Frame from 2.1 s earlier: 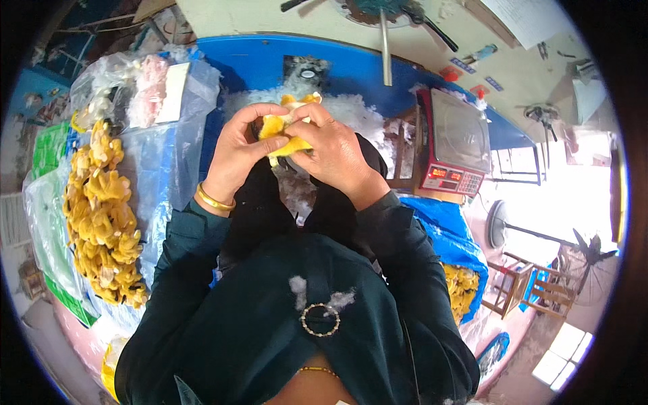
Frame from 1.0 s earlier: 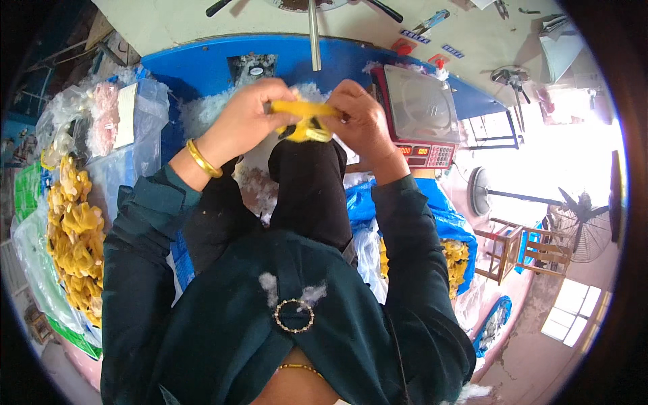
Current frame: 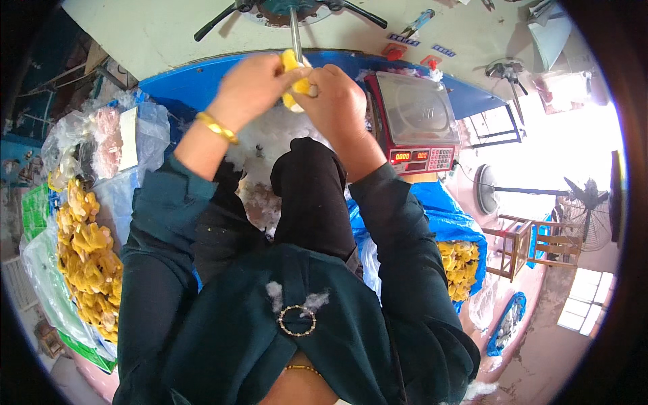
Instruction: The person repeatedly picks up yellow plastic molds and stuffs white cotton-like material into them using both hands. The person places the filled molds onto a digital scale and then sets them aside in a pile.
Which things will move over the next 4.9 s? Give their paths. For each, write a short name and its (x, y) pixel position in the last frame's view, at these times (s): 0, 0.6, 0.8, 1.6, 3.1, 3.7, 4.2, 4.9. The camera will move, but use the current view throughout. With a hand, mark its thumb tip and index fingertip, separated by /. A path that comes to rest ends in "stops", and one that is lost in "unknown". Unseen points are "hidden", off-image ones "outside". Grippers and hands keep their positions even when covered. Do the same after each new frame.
yellow plush toy: (295, 81) (303, 107) (308, 123) (310, 85) (300, 83) (295, 75) (293, 85) (291, 81)
left hand: (294, 75)/(278, 80) (309, 53)/(292, 62) (311, 74)/(298, 83) (317, 74)/(289, 93) (296, 94)/(290, 120) (293, 109)/(289, 105) (295, 122)/(289, 119) (294, 95)/(288, 99)
right hand: (295, 98)/(309, 86) (303, 100)/(314, 105) (301, 105)/(316, 104) (291, 104)/(311, 106) (309, 60)/(291, 64) (282, 67)/(282, 53) (295, 65)/(292, 65) (301, 60)/(296, 64)

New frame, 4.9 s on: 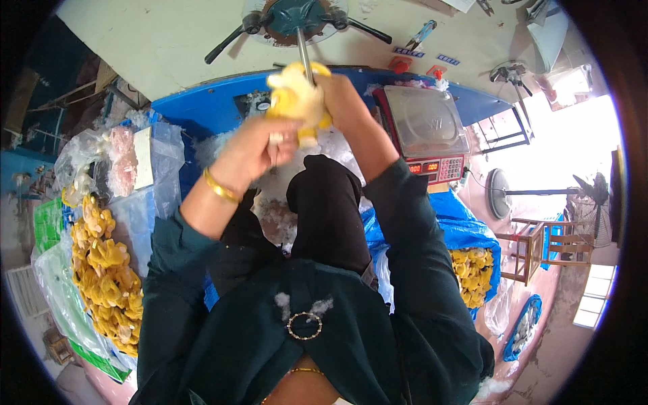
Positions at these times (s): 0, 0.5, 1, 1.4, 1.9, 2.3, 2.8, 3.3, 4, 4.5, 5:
yellow plush toy: (298, 99) (292, 103) (295, 83) (307, 105) (300, 90) (306, 123) (300, 146) (407, 125) (342, 162) (403, 198) hidden
left hand: (302, 117)/(297, 121) (280, 106)/(279, 105) (282, 85)/(288, 77) (310, 98)/(318, 92) (299, 71)/(318, 79) (304, 100)/(323, 108) (303, 144)/(321, 141) (268, 173)/(280, 181) (277, 185)/(283, 183) (274, 183)/(278, 176) (113, 256)/(100, 262)
right hand: (306, 80)/(301, 83) (314, 75)/(300, 84) (312, 59)/(302, 62) (296, 82)/(285, 84) (286, 63)/(279, 64) (304, 79)/(289, 89) (318, 118)/(317, 112) (442, 135)/(447, 140) (363, 173)/(363, 156) (403, 206)/(402, 191) (431, 214)/(433, 208)

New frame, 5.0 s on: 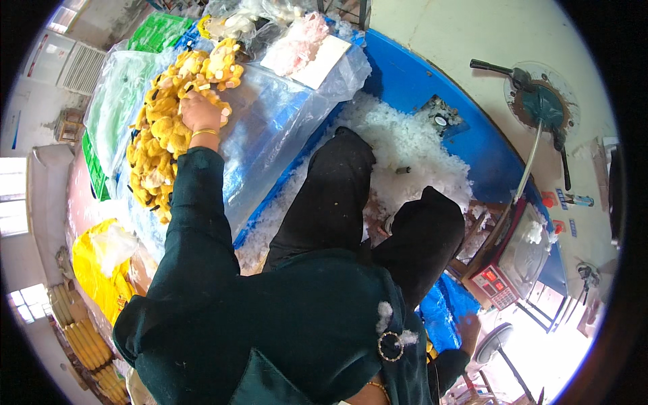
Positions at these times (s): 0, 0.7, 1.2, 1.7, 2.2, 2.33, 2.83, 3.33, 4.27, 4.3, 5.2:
yellow plush toy: (211, 105) (427, 194) (437, 246) (506, 199) (508, 199) (506, 196) (492, 192) (471, 215) (502, 193) (502, 189) (488, 186)
left hand: (211, 103)/(192, 96) (402, 192)/(415, 161) (432, 230)/(441, 218) (498, 183)/(507, 180) (500, 170)/(506, 171) (501, 169)/(506, 168) (493, 168)/(492, 167) (485, 203)/(478, 202) (502, 165)/(509, 164) (504, 161)/(511, 160) (525, 159)/(515, 151)
right hand: (460, 317)/(465, 314) (433, 197)/(435, 184) (453, 234)/(442, 241) (514, 209)/(519, 211) (513, 211)/(518, 216) (511, 210)/(515, 215) (498, 206)/(502, 209) (482, 216)/(483, 217) (503, 206)/(508, 210) (501, 203)/(507, 208) (505, 184)/(503, 195)

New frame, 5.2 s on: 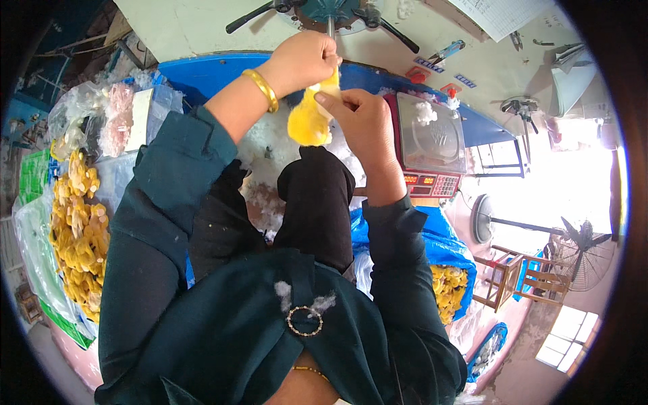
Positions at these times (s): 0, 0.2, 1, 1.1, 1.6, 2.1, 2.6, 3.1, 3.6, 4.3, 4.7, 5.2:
yellow plush toy: (314, 113) (319, 128) (325, 107) (333, 101) (332, 85) (317, 106) (326, 99) (325, 77) (323, 68) (321, 71) (315, 70) (314, 81)
left hand: (339, 61)/(323, 63) (340, 81)/(324, 82) (346, 90)/(319, 98) (346, 90)/(317, 101) (338, 115)/(316, 98) (305, 135)/(297, 114) (322, 116)/(304, 124) (322, 108)/(318, 96) (320, 91)/(314, 83) (342, 90)/(341, 87) (324, 78)/(319, 85) (311, 79)/(309, 78)
right hand: (322, 100)/(337, 109) (318, 111)/(339, 119) (313, 134)/(334, 133) (313, 113)/(331, 118) (350, 44)/(340, 60) (356, 94)/(336, 104) (345, 70)/(323, 73) (315, 67)/(310, 55) (330, 40)/(318, 38) (327, 47)/(325, 46) (327, 49)/(323, 51) (339, 61)/(326, 62)

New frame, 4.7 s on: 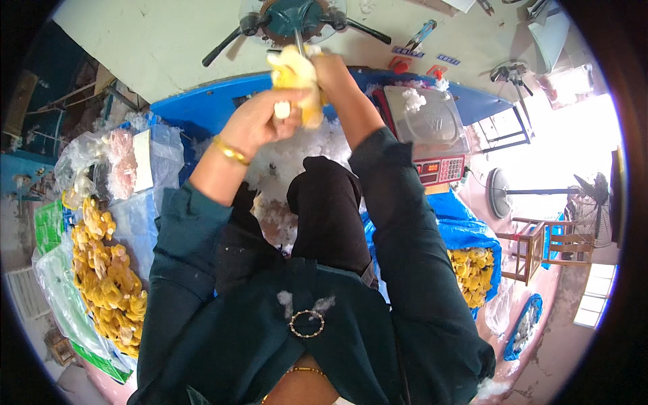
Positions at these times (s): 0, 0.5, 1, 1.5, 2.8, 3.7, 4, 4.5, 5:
yellow plush toy: (297, 84) (297, 95) (303, 89) (312, 106) (352, 138) (419, 135) (337, 148) (257, 186) (221, 196)
left hand: (304, 92)/(302, 98) (294, 94)/(292, 94) (289, 93)/(292, 84) (317, 92)/(331, 96) (295, 151)/(306, 152) (268, 187)/(278, 191) (299, 198)/(297, 172) (275, 190)/(280, 170) (236, 190)/(246, 172)
right hand: (306, 61)/(302, 63) (317, 71)/(306, 75) (322, 67)/(314, 66) (305, 75)/(291, 80) (377, 113)/(373, 117) (426, 147)/(436, 127) (354, 173)/(362, 158) (287, 211)/(289, 202) (275, 218)/(268, 183)

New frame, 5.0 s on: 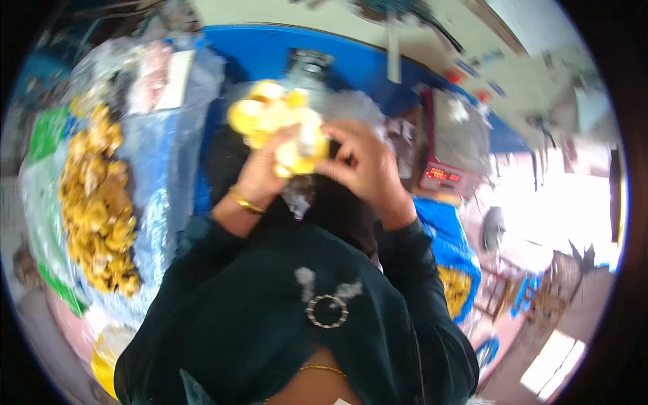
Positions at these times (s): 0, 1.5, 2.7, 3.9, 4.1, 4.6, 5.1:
yellow plush toy: (278, 127) (121, 136) stops
yellow plush toy: hidden (279, 165) (395, 94) (381, 114) (386, 111) (385, 86) (390, 71)
left hand: (288, 128)/(300, 116) (236, 140)/(273, 134) (373, 72)/(379, 67) (396, 81)/(382, 82) (397, 91)/(376, 87) (403, 80)/(374, 82) (399, 104)/(376, 82)
right hand: (323, 169)/(330, 131) (288, 110)/(284, 127) (402, 105)/(411, 107) (380, 96)/(387, 102) (381, 108)/(387, 107) (369, 110)/(387, 116) (405, 38)/(391, 52)

